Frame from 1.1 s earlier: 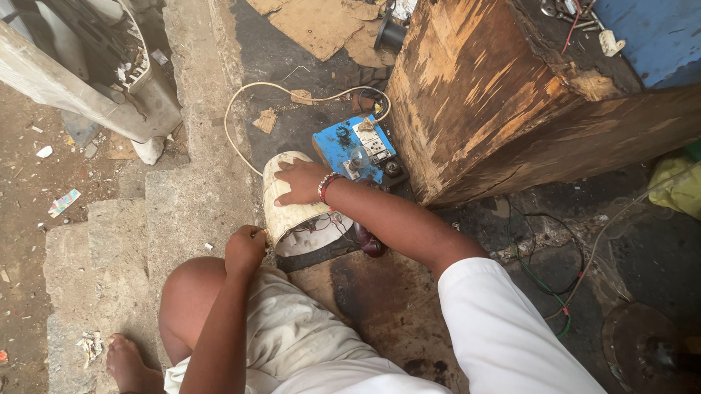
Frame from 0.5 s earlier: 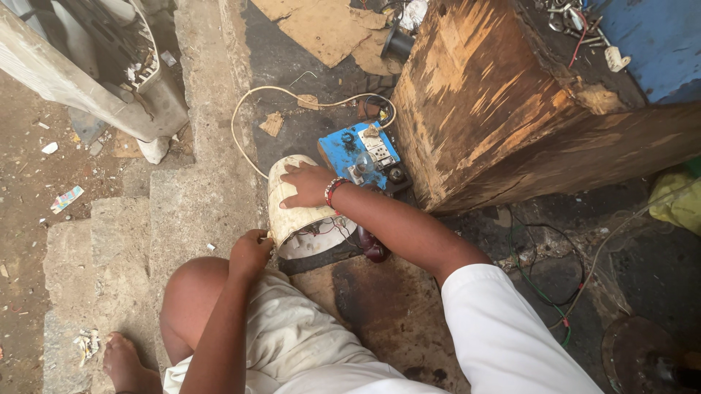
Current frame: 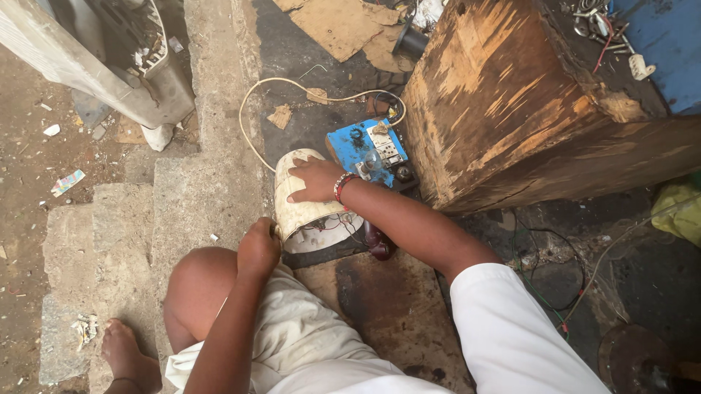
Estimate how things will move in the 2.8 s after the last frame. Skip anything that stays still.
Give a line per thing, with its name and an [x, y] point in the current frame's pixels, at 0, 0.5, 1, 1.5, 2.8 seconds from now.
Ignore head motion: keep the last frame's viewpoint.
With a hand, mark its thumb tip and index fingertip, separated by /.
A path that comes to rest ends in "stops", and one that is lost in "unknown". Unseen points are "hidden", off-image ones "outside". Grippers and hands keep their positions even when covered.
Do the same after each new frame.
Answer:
right hand: [291, 201]/[291, 170] [292, 200]/[292, 169] [294, 199]/[293, 169] [299, 184]/[296, 162] [375, 122]/[371, 123]

